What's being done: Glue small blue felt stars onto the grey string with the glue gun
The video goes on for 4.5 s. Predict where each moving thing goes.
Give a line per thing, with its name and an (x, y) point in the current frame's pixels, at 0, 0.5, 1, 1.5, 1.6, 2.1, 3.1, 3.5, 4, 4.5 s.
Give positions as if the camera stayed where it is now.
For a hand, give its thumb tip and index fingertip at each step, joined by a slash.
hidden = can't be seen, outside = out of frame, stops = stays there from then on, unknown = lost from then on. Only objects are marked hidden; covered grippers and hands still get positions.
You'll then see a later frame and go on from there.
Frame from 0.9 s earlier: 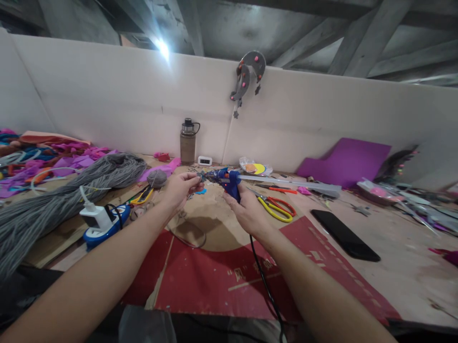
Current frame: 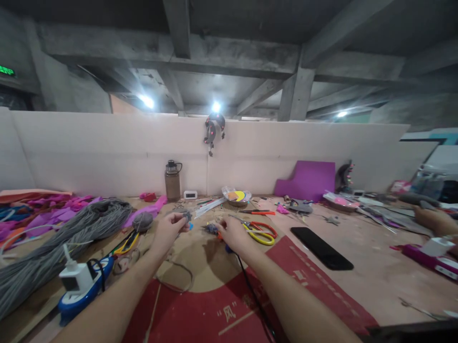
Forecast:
blue hot glue gun: (218, 231) (227, 232) (227, 232) hidden hidden hidden hidden hidden hidden hidden
grey string: (179, 267) (181, 279) (184, 275) (196, 280) (196, 282) (198, 283) (194, 282) (195, 280) (194, 281) (188, 280)
small grey-blue felt star: (188, 216) (197, 217) (202, 224) (203, 219) (205, 220) (209, 227) (205, 227) (207, 229) (210, 235) (200, 225)
left hand: (191, 217)/(187, 218) (196, 219)/(197, 219) (199, 222)/(202, 218) (204, 221)/(202, 221) (206, 222)/(204, 222) (211, 227)/(209, 226) (208, 223)/(206, 225) (209, 226)/(208, 229) (209, 235)/(209, 234) (200, 225)/(199, 227)
right hand: (216, 225)/(220, 230) (197, 232)/(208, 220) (197, 231)/(207, 218) (209, 225)/(209, 223) (210, 224)/(210, 225) (211, 221)/(212, 225) (209, 224)/(212, 230) (210, 226)/(208, 224) (211, 232)/(212, 236) (206, 231)/(206, 231)

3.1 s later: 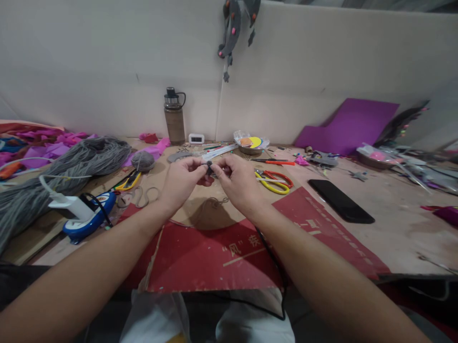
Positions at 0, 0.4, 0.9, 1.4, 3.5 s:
grey string: (195, 221) (196, 220) (194, 220) (189, 219) (165, 233)
small grey-blue felt star: (209, 169) (211, 171) (215, 178) (203, 167) (187, 153)
left hand: (212, 164)/(210, 167) (215, 167)/(212, 172) (213, 178)/(214, 177) (203, 167)/(201, 168) (186, 154)/(183, 157)
right hand: (214, 165)/(218, 172) (215, 168)/(212, 165) (216, 175)/(216, 179) (210, 174)/(210, 174) (220, 168)/(219, 154)

